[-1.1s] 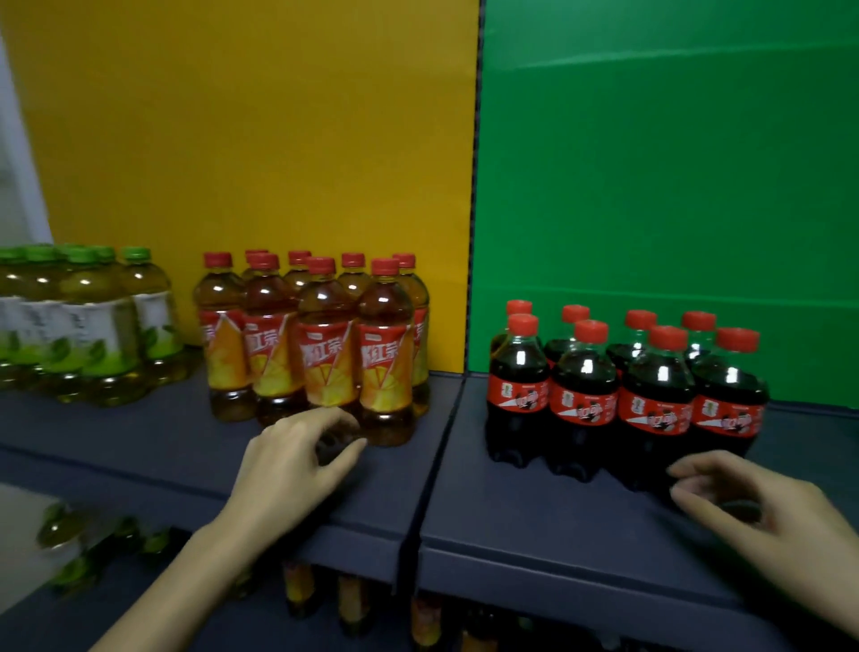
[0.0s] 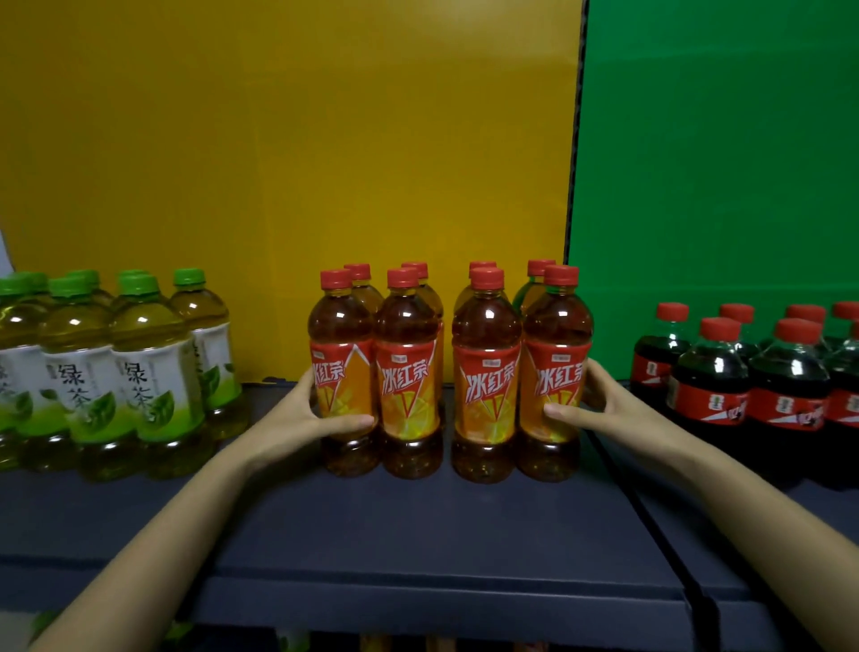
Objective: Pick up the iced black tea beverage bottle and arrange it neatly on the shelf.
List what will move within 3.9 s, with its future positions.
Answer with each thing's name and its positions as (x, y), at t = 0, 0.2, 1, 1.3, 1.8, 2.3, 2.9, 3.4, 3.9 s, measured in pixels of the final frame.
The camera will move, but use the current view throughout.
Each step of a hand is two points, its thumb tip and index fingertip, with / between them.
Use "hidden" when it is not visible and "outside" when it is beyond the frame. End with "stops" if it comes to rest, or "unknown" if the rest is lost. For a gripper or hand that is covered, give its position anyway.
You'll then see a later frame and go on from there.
iced black tea bottle with red cap: (554, 374) (550, 373) (540, 373) (544, 374) (516, 374) hidden hidden hidden hidden
left hand: (381, 421)/(354, 360) (383, 432)/(375, 373) (391, 422)/(363, 368) (382, 426)/(357, 371) (145, 441)/(157, 448) outside outside outside (3, 405)/(29, 385)
right hand: (536, 409)/(546, 349) (530, 416)/(538, 355) (502, 418)/(530, 357) (512, 423)/(548, 367) (392, 467)/(396, 456) (132, 434)/(183, 379) (122, 427)/(165, 381) (195, 383)/(219, 359) (196, 394)/(217, 360)

